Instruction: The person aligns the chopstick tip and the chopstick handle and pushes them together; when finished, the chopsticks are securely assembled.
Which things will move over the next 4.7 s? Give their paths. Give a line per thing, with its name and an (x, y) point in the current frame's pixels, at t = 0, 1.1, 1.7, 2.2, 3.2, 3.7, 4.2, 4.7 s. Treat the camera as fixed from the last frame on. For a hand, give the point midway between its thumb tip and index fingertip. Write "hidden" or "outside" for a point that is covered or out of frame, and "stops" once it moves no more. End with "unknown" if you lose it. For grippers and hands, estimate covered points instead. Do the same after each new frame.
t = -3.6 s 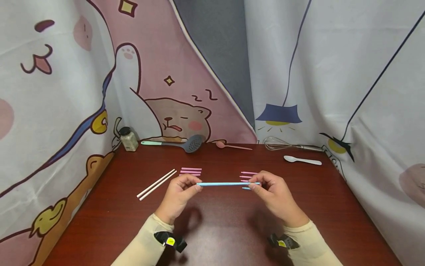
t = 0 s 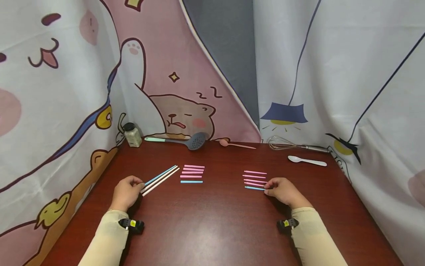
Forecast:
blue chopstick handle: (191, 182) (192, 181) (192, 182) (204, 178) (216, 182) stops
blue chopstick tip: (255, 188) (256, 188) (257, 189) (256, 184) (246, 183) (246, 184) (245, 186) (246, 182)
left hand: (146, 185) (187, 182) (186, 185) (198, 183) (208, 184) stops
right hand: (270, 192) (273, 192) (274, 193) (272, 189) (263, 188) (264, 189) (263, 188) (259, 184)

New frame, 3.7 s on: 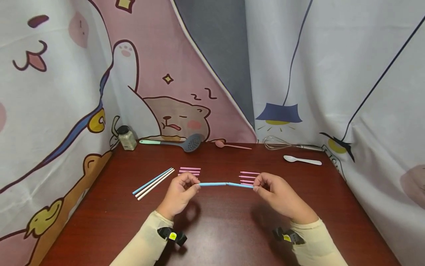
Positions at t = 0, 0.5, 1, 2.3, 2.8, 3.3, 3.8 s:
blue chopstick handle: (212, 184) (212, 186) (212, 184) (213, 182) (210, 182) (180, 172) (147, 169)
blue chopstick tip: (242, 185) (241, 187) (242, 183) (242, 181) (239, 181) (205, 166) (168, 159)
left hand: (204, 186) (203, 186) (203, 185) (205, 184) (202, 184) (172, 176) (142, 175)
right hand: (260, 189) (259, 189) (255, 185) (254, 183) (255, 181) (256, 179) (262, 177)

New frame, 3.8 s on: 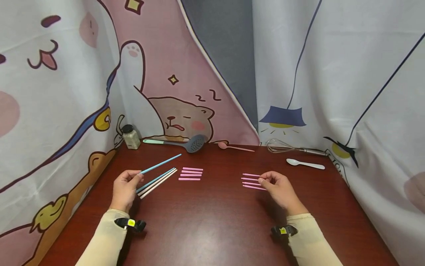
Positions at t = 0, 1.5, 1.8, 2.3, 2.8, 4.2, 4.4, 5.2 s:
blue chopstick handle: (150, 168) (145, 180) stops
blue chopstick tip: (171, 159) (164, 170) stops
pink chopstick handle: (189, 179) (189, 179) (189, 179) (189, 179) (189, 179) (191, 181) (195, 181) (214, 181)
left hand: (145, 174) (140, 186) (141, 184) (169, 176) (185, 178) (186, 184) (190, 184) (208, 183)
right hand: (265, 179) (268, 186) (268, 186) (268, 188) (268, 189) (270, 194) (270, 194) (263, 190)

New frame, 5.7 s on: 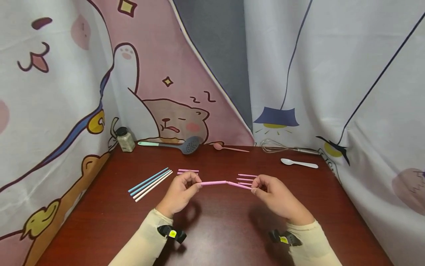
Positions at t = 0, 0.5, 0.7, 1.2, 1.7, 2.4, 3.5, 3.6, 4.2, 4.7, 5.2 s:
pink chopstick handle: (212, 183) (214, 184) (213, 184) (213, 184) (212, 184) (212, 181) (210, 182) (210, 182) (210, 182) (192, 176) (155, 169)
pink chopstick tip: (240, 185) (241, 186) (242, 186) (242, 186) (240, 186) (242, 182) (239, 183) (239, 183) (239, 182) (219, 172) (177, 162)
left hand: (206, 185) (206, 185) (206, 185) (205, 184) (205, 184) (204, 182) (203, 184) (202, 184) (202, 183) (184, 178) (150, 173)
right hand: (257, 191) (259, 190) (259, 190) (259, 189) (257, 188) (257, 183) (254, 185) (254, 185) (253, 184) (259, 177) (265, 174)

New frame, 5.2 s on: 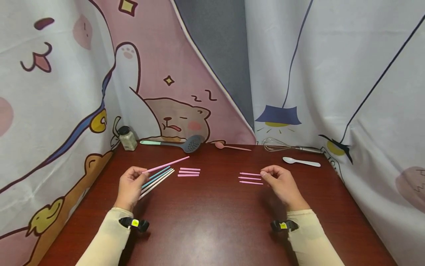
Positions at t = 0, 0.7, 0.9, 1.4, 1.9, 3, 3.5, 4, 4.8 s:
pink chopstick handle: (156, 168) (139, 174) (139, 174) (139, 179) stops
pink chopstick tip: (179, 160) (158, 167) stops
pink chopstick handle: (189, 175) (189, 175) (189, 175) (189, 175) (189, 175) (189, 174) (190, 177) (196, 179) (211, 179)
left hand: (151, 172) (134, 177) (135, 179) (134, 185) (149, 174) (184, 176) (184, 180) (191, 184) (204, 183)
right hand: (266, 173) (267, 178) (266, 179) (266, 181) (265, 184) (266, 185) (266, 188) (266, 189) (261, 184)

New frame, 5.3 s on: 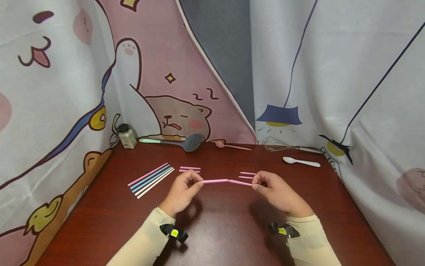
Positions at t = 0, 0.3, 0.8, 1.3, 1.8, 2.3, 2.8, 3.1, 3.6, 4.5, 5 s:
right hand: (258, 187) (259, 187) (260, 187) (260, 188) (261, 186) (261, 186) (258, 185) (258, 183) (255, 179) stops

